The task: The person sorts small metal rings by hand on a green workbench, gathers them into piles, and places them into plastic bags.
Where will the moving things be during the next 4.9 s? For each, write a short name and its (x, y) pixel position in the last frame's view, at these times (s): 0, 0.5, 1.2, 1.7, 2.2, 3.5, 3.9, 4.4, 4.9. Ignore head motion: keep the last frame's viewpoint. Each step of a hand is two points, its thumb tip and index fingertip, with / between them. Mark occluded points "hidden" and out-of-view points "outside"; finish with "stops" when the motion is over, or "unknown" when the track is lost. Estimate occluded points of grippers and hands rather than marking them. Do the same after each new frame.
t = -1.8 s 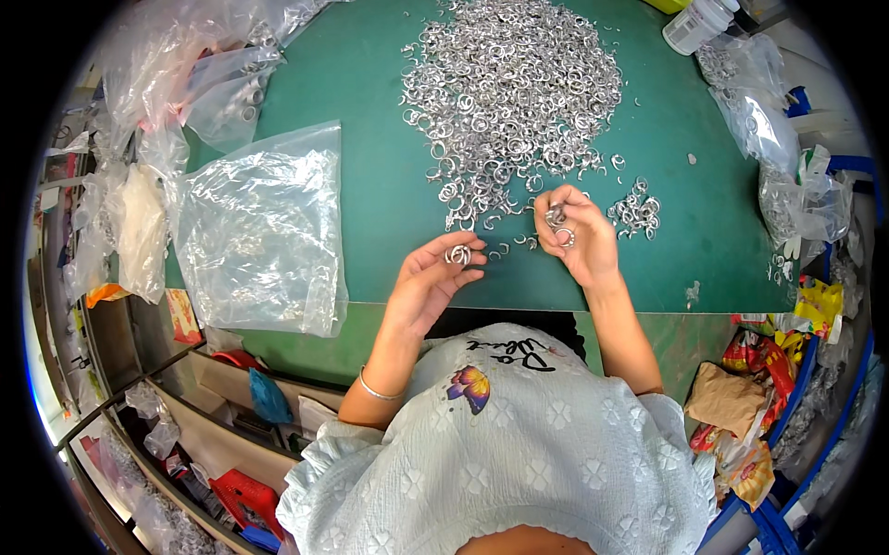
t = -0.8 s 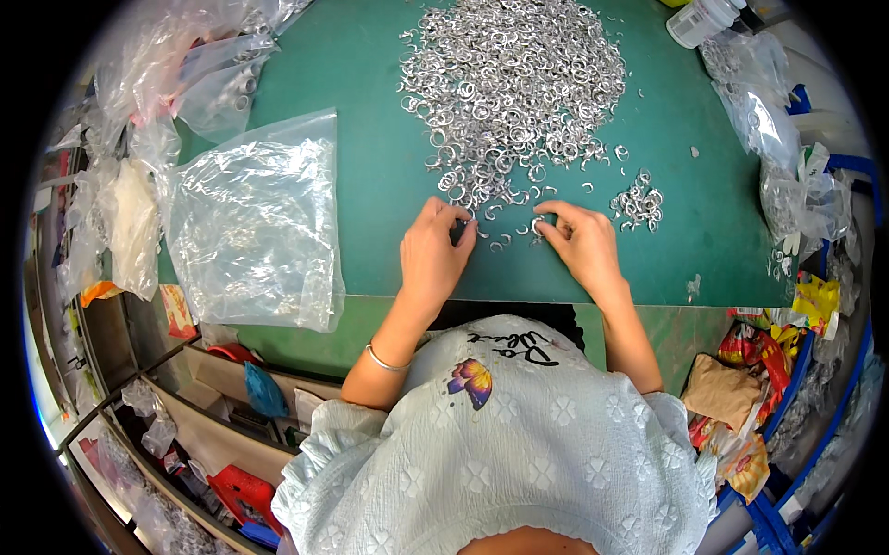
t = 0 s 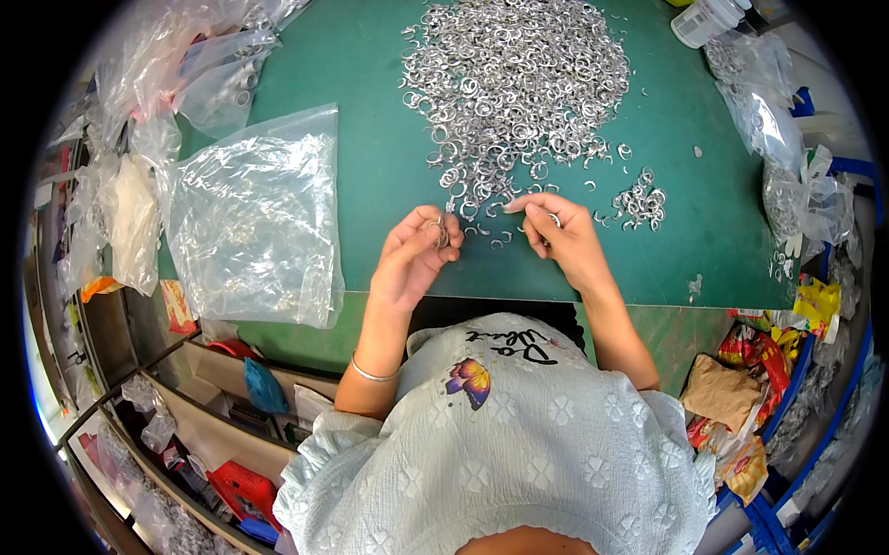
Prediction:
handful of silver metal rings: (442, 233) (447, 255) (455, 283) (447, 282) (437, 253) (463, 275) (473, 276) (451, 280) (463, 279)
left hand: (427, 223)/(441, 222) (477, 243)/(507, 243) (456, 258)/(487, 253) (448, 247)/(469, 249) (459, 244)/(464, 237) (475, 233)/(494, 242) (478, 239)/(501, 248) (467, 243)/(484, 247) (471, 245)/(489, 257)
right hand: (527, 203)/(510, 213) (474, 269)/(469, 265) (486, 222)/(486, 205) (477, 221)/(472, 212) (487, 219)/(488, 210) (511, 225)/(497, 189) (537, 197)/(533, 169) (493, 184)/(489, 173) (548, 180)/(551, 179)

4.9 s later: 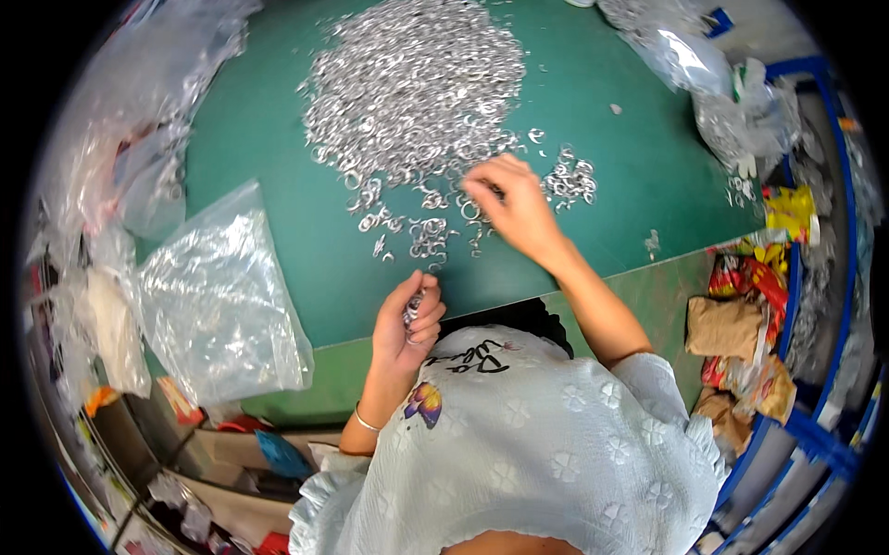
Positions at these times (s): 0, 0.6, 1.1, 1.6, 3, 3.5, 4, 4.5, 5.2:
handful of silver metal rings: (414, 308) (427, 313) (448, 314) hidden (465, 257) (465, 264) (458, 264) (461, 263) (457, 271)
left hand: (413, 274)/(432, 280) (422, 283)/(446, 289) (446, 284)/(469, 290) (466, 206)/(467, 194) (455, 221)/(482, 218) (465, 229)/(485, 220) (465, 226)/(481, 218) (453, 225)/(476, 222) (444, 232)/(475, 232)
right hand: (465, 188)/(469, 187) (500, 224)/(494, 208) (513, 204)/(508, 183) (516, 189)/(519, 177) (504, 175)/(503, 164) (485, 162)/(485, 146) (510, 164)/(508, 159) (481, 217)/(477, 196) (498, 178)/(492, 165)

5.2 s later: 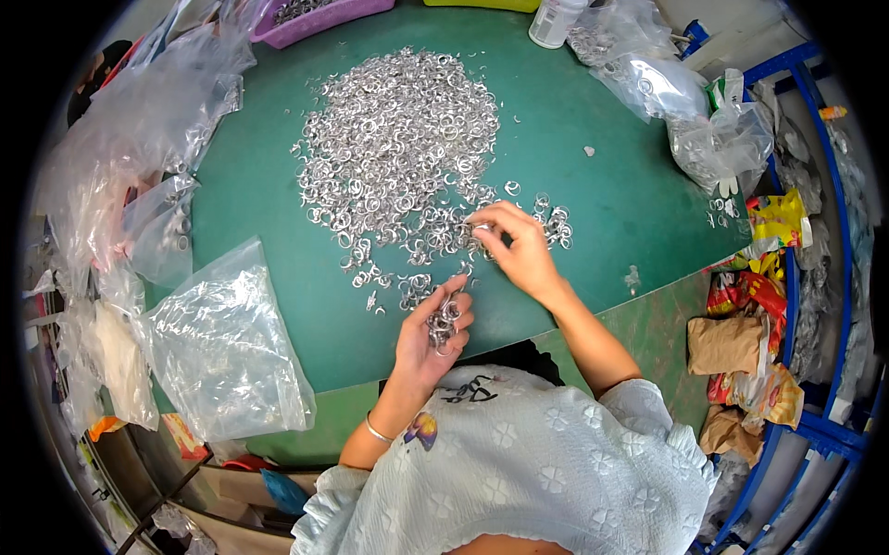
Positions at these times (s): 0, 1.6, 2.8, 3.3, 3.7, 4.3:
handful of silver metal rings: (443, 322) (443, 347) (396, 293) (402, 296) (409, 303) (410, 314)
left hand: (430, 287)/(458, 286) (444, 308)/(463, 315) (396, 259)/(406, 266) (403, 257)/(413, 275) (408, 265)/(422, 279) (401, 273)/(411, 288)
right hand: (478, 233)/(472, 222) (476, 234)/(473, 225) (478, 222)/(472, 226) (468, 234)/(463, 230) (438, 269)/(433, 265) (465, 245)/(462, 239)

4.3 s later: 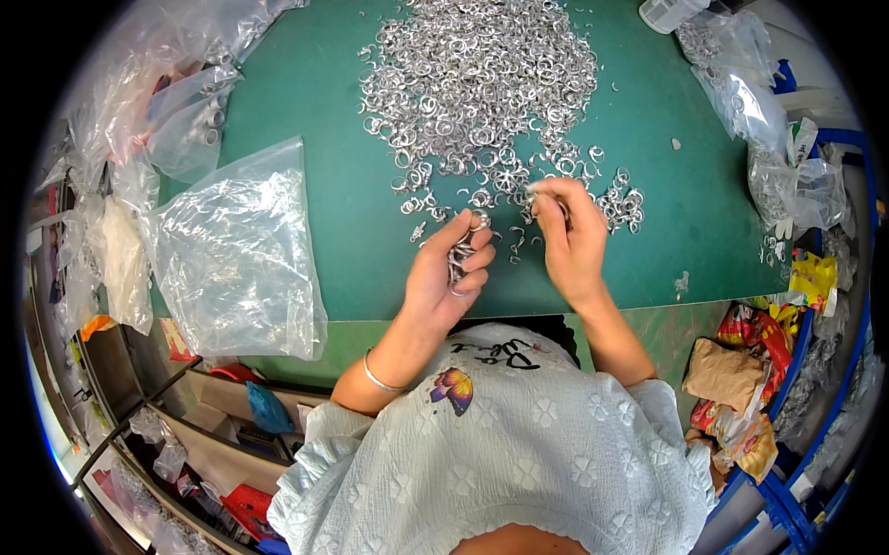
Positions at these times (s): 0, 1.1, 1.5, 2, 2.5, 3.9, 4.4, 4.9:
handful of silver metal rings: (460, 257) (451, 233) (456, 222) (462, 207) (449, 231) (468, 265) (474, 269) (474, 272)
left hand: (460, 210)/(467, 229) (459, 198)/(457, 216) (481, 167)/(486, 152) (469, 174)/(490, 173) (443, 188)/(464, 202) (471, 229)/(494, 226) (478, 235)/(504, 231) (478, 236)/(503, 232)
right hand: (540, 198)/(538, 191) (555, 150)/(543, 147) (514, 154)/(516, 142) (513, 168)/(519, 151) (572, 137)/(569, 151) (566, 153)/(551, 172) (509, 186)/(510, 176) (511, 192)/(514, 178)

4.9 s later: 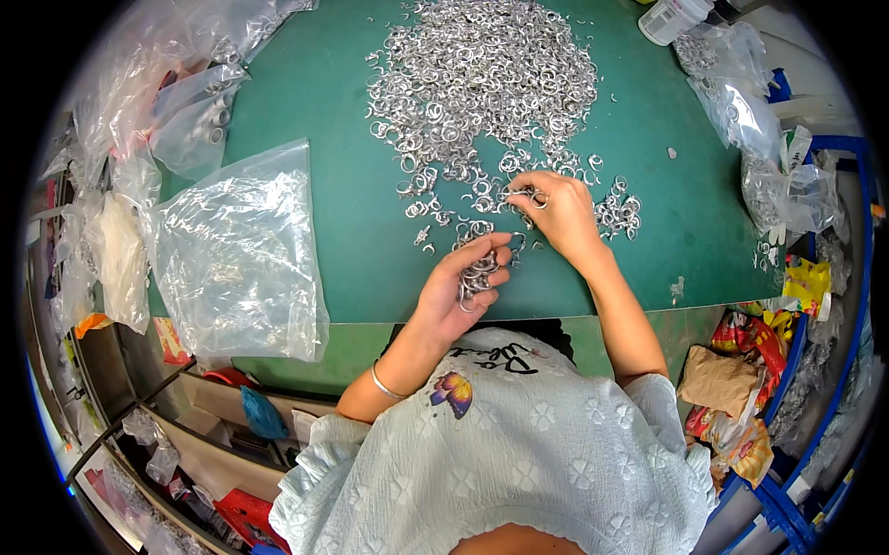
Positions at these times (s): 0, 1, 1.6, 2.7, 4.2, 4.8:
handful of silver metal rings: (476, 276) (497, 278) (460, 289) hidden (427, 353) (448, 353)
small tangled cluster of metal rings: (529, 197) (537, 246) hidden hidden (673, 239) (692, 247)
left hand: (481, 241)/(505, 237) (511, 242)/(526, 245) (468, 258)/(480, 249) (479, 311)/(478, 306) (451, 335)/(449, 335) (436, 341)/(442, 340)
right hand: (513, 199)/(515, 185) (542, 230)/(538, 225) (545, 231)/(541, 219) (605, 217)/(608, 214) (684, 233)/(677, 239) (691, 245)/(690, 244)

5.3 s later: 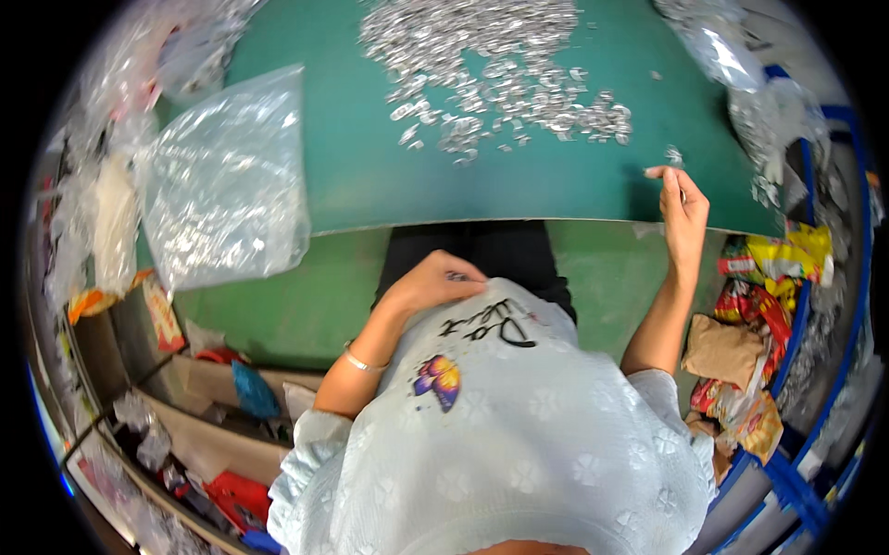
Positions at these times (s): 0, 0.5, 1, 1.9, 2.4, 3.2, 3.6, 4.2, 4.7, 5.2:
handful of silver metal rings: (456, 276) (435, 149) (482, 171) (497, 178) (522, 172) (528, 172) (534, 166) (531, 167) (531, 166) (550, 153)
left hand: (479, 284)/(480, 283) (459, 138)/(457, 130) (469, 135)/(494, 128) (496, 148)/(509, 130) (514, 134)/(543, 131) (513, 129)/(547, 137) (519, 126)/(542, 141) (530, 133)/(548, 130) (510, 114)/(544, 147) (538, 115)/(563, 128)
right hand: (668, 172)/(652, 175) (677, 158)/(683, 158) (600, 129)/(593, 131) (590, 118)/(594, 114) (582, 130)/(578, 117) (581, 110)/(584, 102) (573, 103)/(571, 88) (556, 89)/(565, 82) (585, 84)/(580, 62) (608, 67)/(607, 56)

